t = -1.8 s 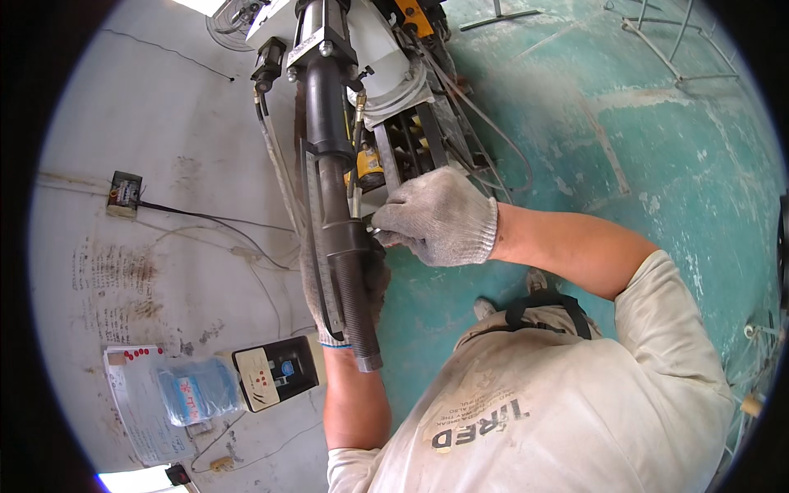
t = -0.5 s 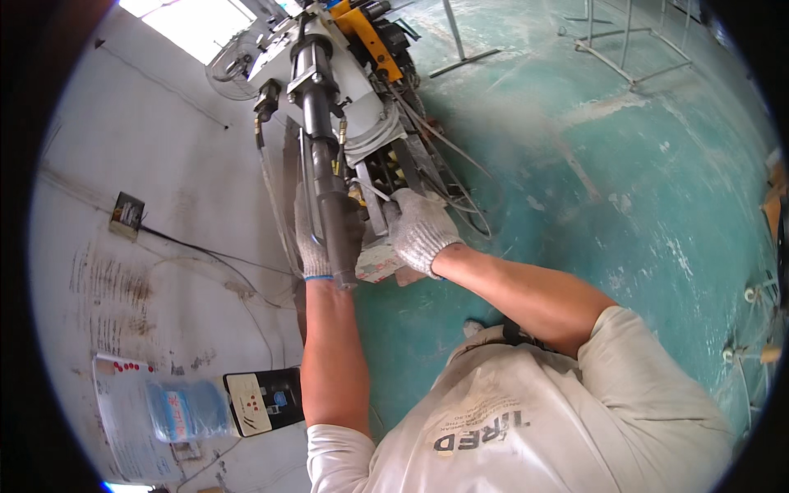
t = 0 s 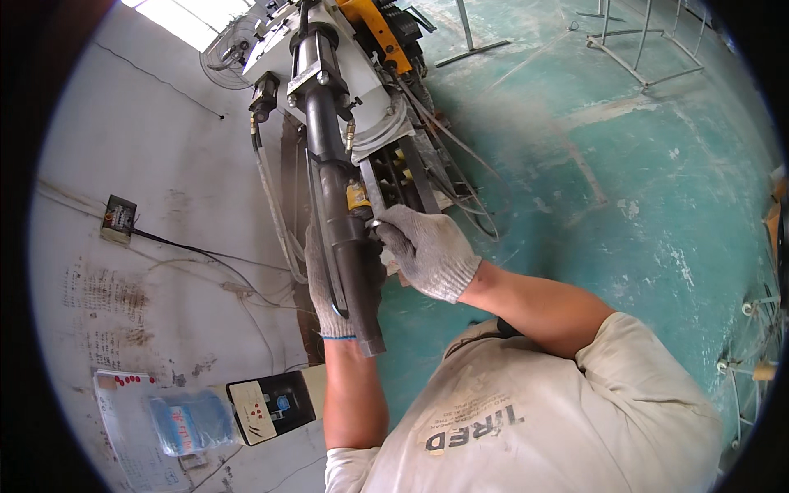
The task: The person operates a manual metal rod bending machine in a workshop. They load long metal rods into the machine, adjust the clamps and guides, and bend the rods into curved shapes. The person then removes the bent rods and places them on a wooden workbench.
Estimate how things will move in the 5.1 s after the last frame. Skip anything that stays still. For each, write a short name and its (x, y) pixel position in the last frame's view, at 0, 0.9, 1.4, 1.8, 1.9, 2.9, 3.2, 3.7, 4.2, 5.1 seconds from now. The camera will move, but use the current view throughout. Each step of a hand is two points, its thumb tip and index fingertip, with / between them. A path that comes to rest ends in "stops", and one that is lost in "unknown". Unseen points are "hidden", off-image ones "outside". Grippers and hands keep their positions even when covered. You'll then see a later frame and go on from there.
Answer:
long L-shaped hex key: (378, 223) (380, 220) (377, 220) (377, 226) (378, 226) (395, 215) (395, 237) (401, 195) (458, 172) (543, 107)
left hand: (337, 233)/(347, 224) (330, 252)/(343, 241) (330, 247)/(347, 238) (326, 246)/(349, 236) (328, 246)/(351, 236) (319, 221)/(341, 216) (315, 264)/(334, 258) (379, 330)/(370, 328) (328, 368)/(322, 359) (475, 171)/(477, 173)
right hand: (386, 228)/(384, 221) (395, 215)/(387, 208) (385, 226)/(375, 210) (384, 229)/(374, 218) (386, 229)/(376, 218) (402, 217)/(403, 214) (404, 228)/(410, 228) (415, 186)/(417, 194) (469, 170)/(472, 173) (547, 106)/(550, 113)

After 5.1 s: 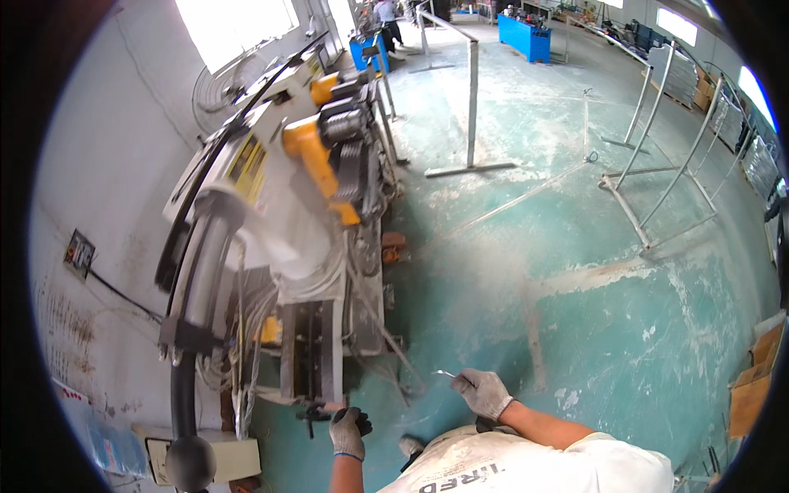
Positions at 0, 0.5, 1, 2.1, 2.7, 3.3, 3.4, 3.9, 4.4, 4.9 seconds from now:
long L-shaped hex key: (451, 376) (498, 242) (548, 199) (436, 65) (388, 47) (362, 53) (360, 53) (346, 47) (332, 45) (323, 47)
left hand: (354, 410)/(357, 410) (468, 286)/(470, 292) (478, 142)/(480, 149) (380, 52)/(377, 54) (361, 71)/(360, 72) (362, 69)/(362, 69) (361, 68)/(361, 69) (345, 45)/(348, 50) (329, 46)/(331, 47) (318, 49)/(321, 51)
right hand: (453, 381)/(458, 383) (505, 247)/(503, 247) (548, 201)/(548, 206) (436, 65)/(437, 69) (391, 48)/(390, 49) (365, 53)/(363, 52) (363, 52)/(361, 51) (349, 48)/(346, 46) (335, 44)/(335, 43) (326, 45)/(325, 44)

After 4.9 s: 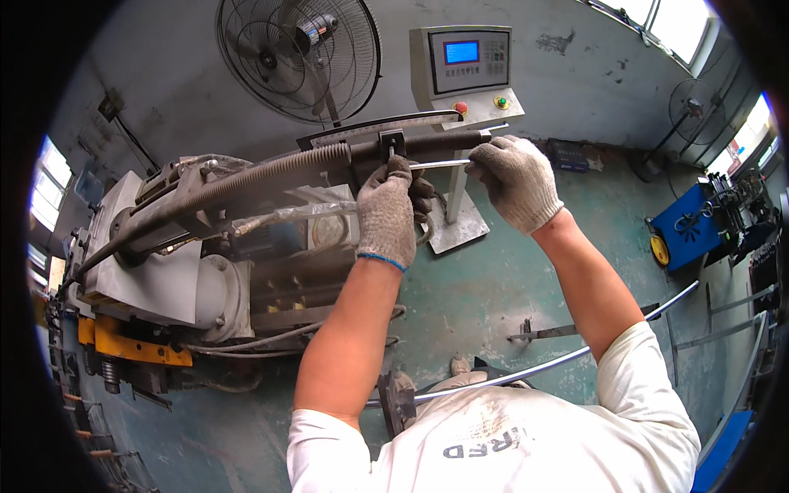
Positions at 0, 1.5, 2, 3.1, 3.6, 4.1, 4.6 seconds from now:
long L-shaped hex key: (439, 164) (451, 166) (452, 165) (459, 117) (444, 107) (455, 113) (482, 153)
left hand: (396, 153)/(412, 167) (403, 143)/(411, 158) (404, 146)/(418, 160) (416, 135)/(434, 128) (417, 151)/(403, 140) (418, 147)/(418, 139) (429, 178)/(440, 167)
right hand: (480, 167)/(479, 160) (521, 134)/(512, 137) (555, 137)/(539, 135) (570, 23)/(529, 30) outside/(485, 0) (466, 78)/(456, 83) (430, 180)/(432, 164)

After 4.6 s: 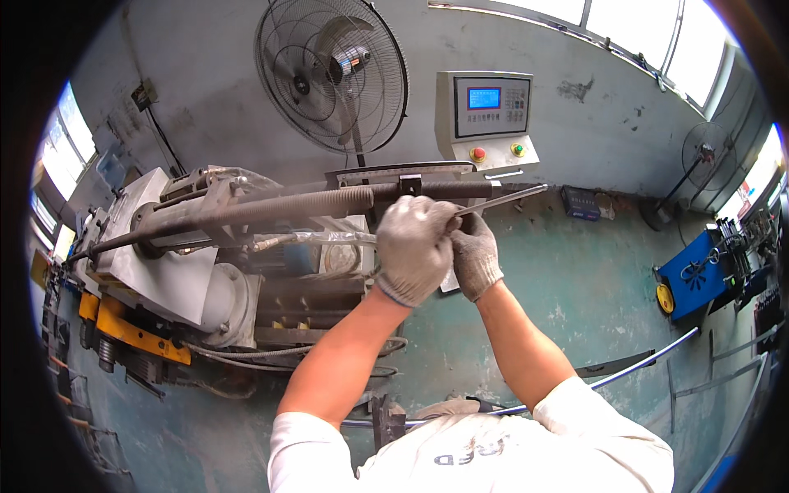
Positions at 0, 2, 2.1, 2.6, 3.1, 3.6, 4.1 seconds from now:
long L-shaped hex key: (491, 203) (311, 137) stops
left hand: (441, 222)/(452, 213) (293, 171)/(289, 170) stops
right hand: (442, 223)/(446, 208) (415, 183)/(413, 182) (415, 185)/(414, 182) (413, 186)/(411, 183) stops

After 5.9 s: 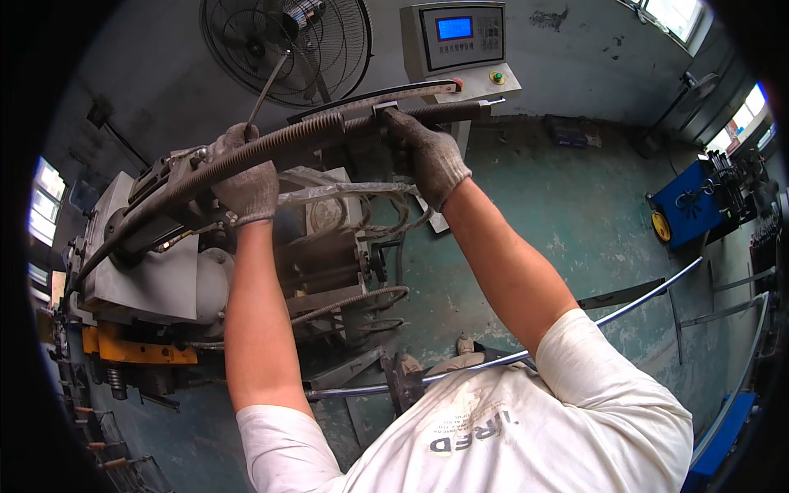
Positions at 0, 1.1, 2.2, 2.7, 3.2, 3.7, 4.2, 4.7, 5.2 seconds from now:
right hand: (392, 117)/(384, 124) (392, 122)/(386, 124) (398, 120)/(385, 123) (396, 117)/(385, 119) (394, 113)/(384, 118) (396, 110)/(385, 117) (397, 112)/(385, 115) (401, 103)/(389, 120) (400, 103)/(392, 125)

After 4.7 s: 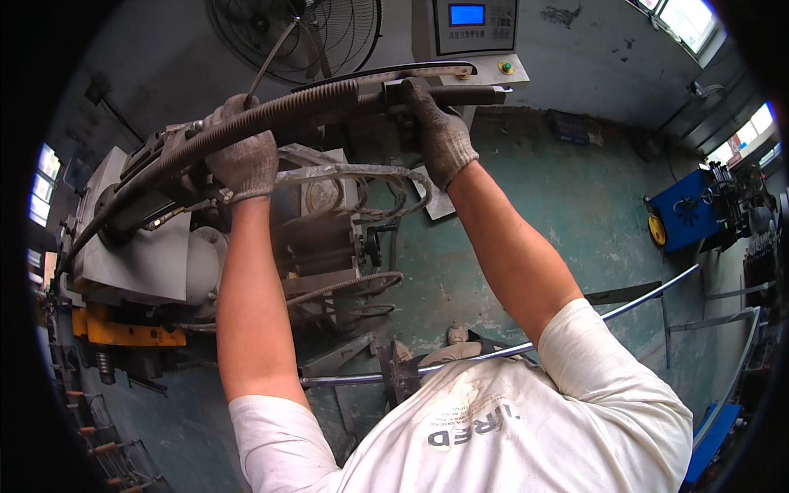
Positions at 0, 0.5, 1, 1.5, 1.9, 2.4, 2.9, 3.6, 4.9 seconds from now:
long L-shaped hex key: (270, 59) (269, 60) (269, 60) (269, 60) (269, 60) (303, 127) (445, 174) (458, 146) (455, 155)
left hand: (253, 102)/(249, 101) (253, 103)/(249, 101) (252, 104)/(249, 103) (253, 103)/(249, 102) (252, 103)/(249, 102) (276, 151)/(279, 137) (386, 173)/(381, 160) (388, 138)/(404, 140) (391, 137)/(405, 138)
right hand: (412, 82)/(397, 99) (411, 82)/(400, 104) (409, 83)/(398, 101) (410, 86)/(397, 99) (408, 86)/(396, 99) (392, 163)/(398, 159) (464, 167)/(444, 165) (482, 143)/(461, 142) (405, 129)/(396, 114)

